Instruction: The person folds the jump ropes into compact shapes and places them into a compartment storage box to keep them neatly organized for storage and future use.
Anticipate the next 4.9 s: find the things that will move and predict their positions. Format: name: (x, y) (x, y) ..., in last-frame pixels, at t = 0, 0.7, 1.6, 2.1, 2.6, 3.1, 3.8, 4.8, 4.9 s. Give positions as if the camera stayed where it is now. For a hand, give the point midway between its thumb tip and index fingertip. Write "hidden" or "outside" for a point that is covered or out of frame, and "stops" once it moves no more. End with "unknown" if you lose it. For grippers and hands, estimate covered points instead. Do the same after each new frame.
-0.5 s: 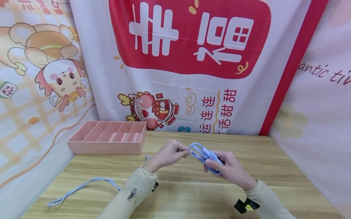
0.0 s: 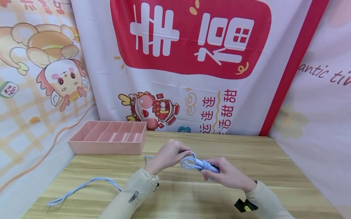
light blue jump rope: (204, 165) (202, 169) (209, 158) (212, 153) (210, 154) (210, 153) (215, 152) (212, 153) (211, 153)
left hand: (190, 154) (198, 159) (202, 156) (201, 156) (201, 156) (200, 158) (201, 159) (196, 157) (195, 157)
right hand: (199, 174) (196, 175) (197, 156) (202, 150) stops

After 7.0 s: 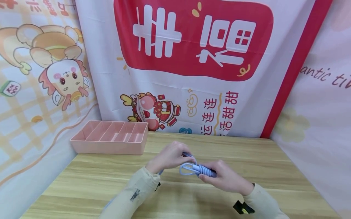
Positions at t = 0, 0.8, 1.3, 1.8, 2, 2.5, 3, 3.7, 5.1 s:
light blue jump rope: (203, 170) (206, 163) (214, 155) (218, 148) (218, 148) (215, 149) (214, 152) (216, 152) (207, 168)
left hand: (192, 160) (201, 156) (206, 152) (204, 153) (202, 153) (201, 155) (204, 161) (195, 157) (191, 148)
right hand: (194, 174) (196, 162) (203, 152) (210, 146) (210, 145) (207, 147) (206, 149) (207, 150) (197, 172)

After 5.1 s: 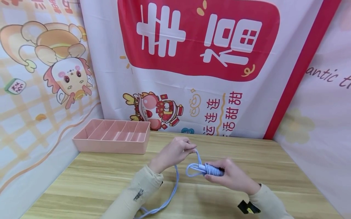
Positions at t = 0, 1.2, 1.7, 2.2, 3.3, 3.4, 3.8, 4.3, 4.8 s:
light blue jump rope: (210, 170) (210, 165) (216, 158) (218, 155) (218, 154) (217, 154) (218, 153) (221, 154) (221, 155)
left hand: (194, 149) (204, 158) (206, 155) (205, 155) (206, 159) (206, 159) (207, 158) (210, 162) (210, 162)
right hand: (200, 173) (199, 164) (205, 154) (208, 150) (210, 149) (210, 149) (211, 147) (213, 150) (212, 151)

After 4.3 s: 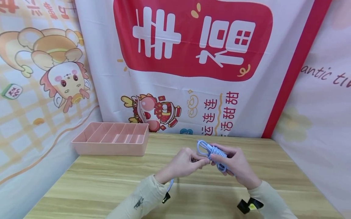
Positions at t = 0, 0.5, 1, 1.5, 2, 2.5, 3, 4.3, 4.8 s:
light blue jump rope: (217, 153) (217, 154) (216, 154) (216, 155) (217, 155) (209, 172) (207, 170) (212, 160) (216, 157)
left hand: (207, 161) (206, 161) (203, 162) (196, 164) (197, 163) (194, 168) (199, 159) (206, 157) (206, 153)
right hand: (209, 149) (208, 150) (207, 150) (208, 151) (211, 150) (200, 171) (197, 169) (200, 158) (203, 153)

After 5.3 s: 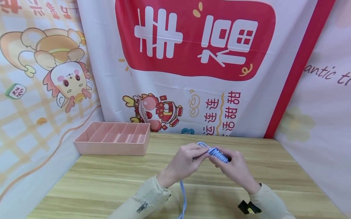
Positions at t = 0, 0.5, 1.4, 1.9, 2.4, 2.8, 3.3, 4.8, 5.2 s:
light blue jump rope: (218, 155) (218, 153) (218, 157) (218, 161) (221, 159) (221, 159) (223, 159) (223, 163) (224, 165)
left hand: (207, 152) (207, 152) (209, 157) (210, 159) (212, 159) (211, 158) (209, 159) (205, 169) (202, 169)
right hand: (207, 153) (209, 150) (208, 152) (209, 152) (213, 150) (213, 149) (215, 150) (216, 156) (215, 159)

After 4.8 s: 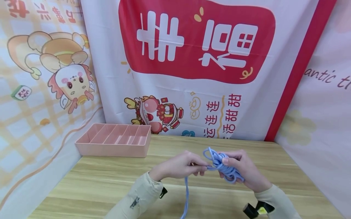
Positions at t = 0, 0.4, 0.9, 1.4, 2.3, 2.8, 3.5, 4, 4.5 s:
light blue jump rope: (223, 164) (224, 166) (213, 174) (210, 180) (218, 161) (218, 162) (217, 167) stops
left hand: (205, 170) (202, 171) (199, 169) (201, 174) (210, 161) (209, 160) stops
right hand: (216, 157) (215, 160) (206, 171) (200, 182) (205, 160) (205, 160) (208, 161) stops

